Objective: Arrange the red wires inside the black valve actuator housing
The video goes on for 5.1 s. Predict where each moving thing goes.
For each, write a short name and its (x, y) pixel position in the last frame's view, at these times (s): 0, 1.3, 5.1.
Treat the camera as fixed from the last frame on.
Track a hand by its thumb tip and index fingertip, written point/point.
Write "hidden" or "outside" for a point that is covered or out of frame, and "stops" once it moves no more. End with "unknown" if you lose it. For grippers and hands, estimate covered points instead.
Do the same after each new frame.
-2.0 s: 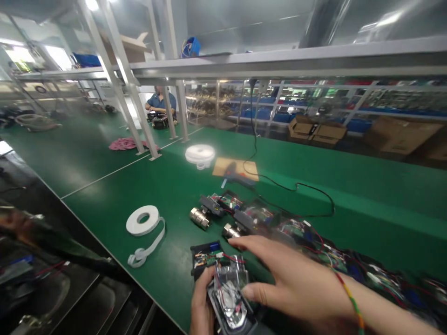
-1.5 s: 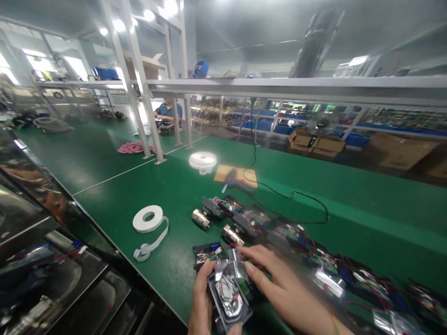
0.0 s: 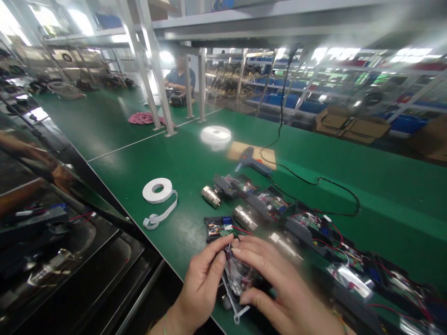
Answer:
left hand: (223, 252)/(232, 238) (224, 242)/(219, 232) unknown
right hand: (240, 294)/(232, 254) (246, 290)/(233, 264) (254, 293)/(252, 252)

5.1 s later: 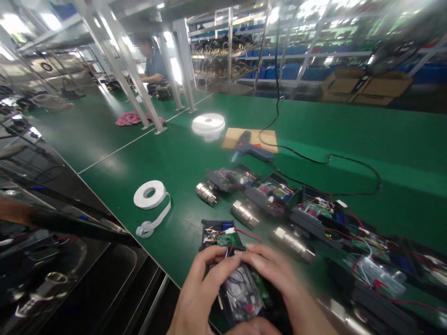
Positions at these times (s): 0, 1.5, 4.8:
black valve actuator housing with red wires: (239, 284) (240, 284) (248, 299)
right hand: (254, 311)/(248, 265) (273, 310)/(250, 286) (278, 283)/(251, 278)

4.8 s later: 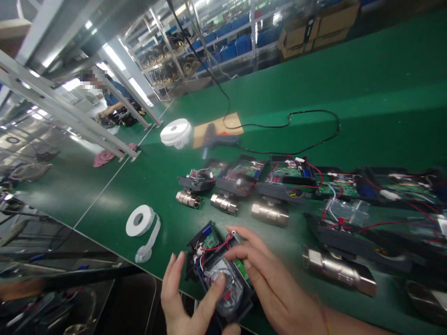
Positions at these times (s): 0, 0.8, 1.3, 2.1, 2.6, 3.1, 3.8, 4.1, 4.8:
black valve actuator housing with red wires: (225, 281) (223, 277) (220, 282) (213, 280) (220, 279) stops
left hand: (226, 306)/(225, 278) (198, 308)/(199, 288) (197, 253)/(213, 250) (191, 252)/(200, 260) (201, 253)/(207, 265) (192, 253)/(202, 260) (203, 253)/(208, 251) (204, 261)/(206, 259) (198, 252)/(205, 251)
right hand: (246, 257)/(224, 262) (236, 300)/(216, 260) (242, 293)/(220, 262) (226, 304)/(215, 264) (227, 300)/(214, 266) (225, 294)/(213, 263) (224, 299)/(211, 266) (223, 300)/(209, 265) (226, 294)/(211, 264)

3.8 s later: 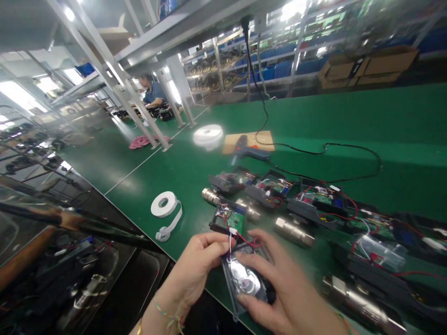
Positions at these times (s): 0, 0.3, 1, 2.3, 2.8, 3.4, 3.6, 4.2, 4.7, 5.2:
black valve actuator housing with red wires: (246, 271) (246, 271) (246, 270) (245, 268) (246, 268) (244, 266) (245, 266) (242, 264) stops
left hand: (236, 244)/(236, 245) (235, 251)/(234, 251) (235, 240)/(236, 243) (224, 245)/(228, 249) (223, 240)/(225, 251) (219, 235)/(223, 245) (219, 234)/(222, 245) (216, 232)/(220, 245) (215, 225)/(218, 235) (214, 242)/(220, 243)
right hand: (244, 293)/(234, 260) (243, 293)/(232, 259) (246, 289)/(236, 257) (243, 285)/(236, 254) (244, 285)/(237, 254) (243, 289)/(239, 254) (241, 287)/(239, 253) (233, 302)/(233, 252) (228, 285)/(233, 245) (230, 288)/(233, 250)

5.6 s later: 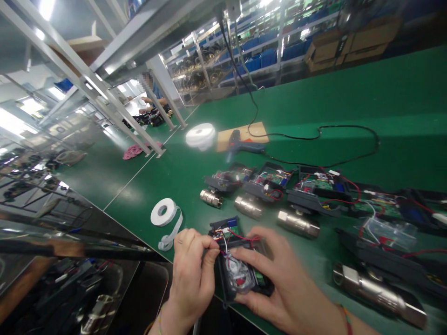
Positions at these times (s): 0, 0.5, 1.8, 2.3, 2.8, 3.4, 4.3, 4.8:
black valve actuator housing with red wires: (241, 266) (237, 263) (238, 262) (231, 262) (248, 281) (249, 283) (246, 274) (247, 271)
left hand: (209, 245)/(216, 253) (204, 250)/(206, 250) (226, 253)/(229, 256) (223, 249)/(232, 251) (236, 278)/(241, 258) (236, 278)/(237, 259) (234, 263)/(231, 251) (234, 262)/(235, 256)
right hand: (239, 294)/(234, 254) (232, 295)/(228, 250) (238, 285)/(225, 249) (235, 278)/(226, 247) (252, 278)/(255, 253) (252, 275)/(254, 254) (260, 290)/(256, 239) (248, 298)/(247, 247)

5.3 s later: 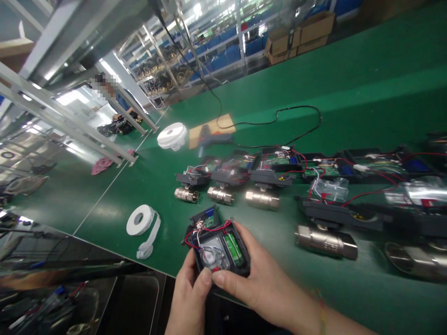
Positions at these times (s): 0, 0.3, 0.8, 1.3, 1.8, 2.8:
black valve actuator housing with red wires: (218, 250) (218, 249) (213, 242) (212, 241) (215, 245) (217, 245)
left hand: (209, 261)/(206, 240) (208, 257)/(207, 237) (197, 242)/(209, 231) (199, 244)/(205, 234) stops
right hand: (215, 276)/(218, 228) (214, 269)/(217, 229) (205, 247)/(216, 225) (207, 245)/(217, 223) (210, 244)/(218, 225) (212, 231)/(217, 229)

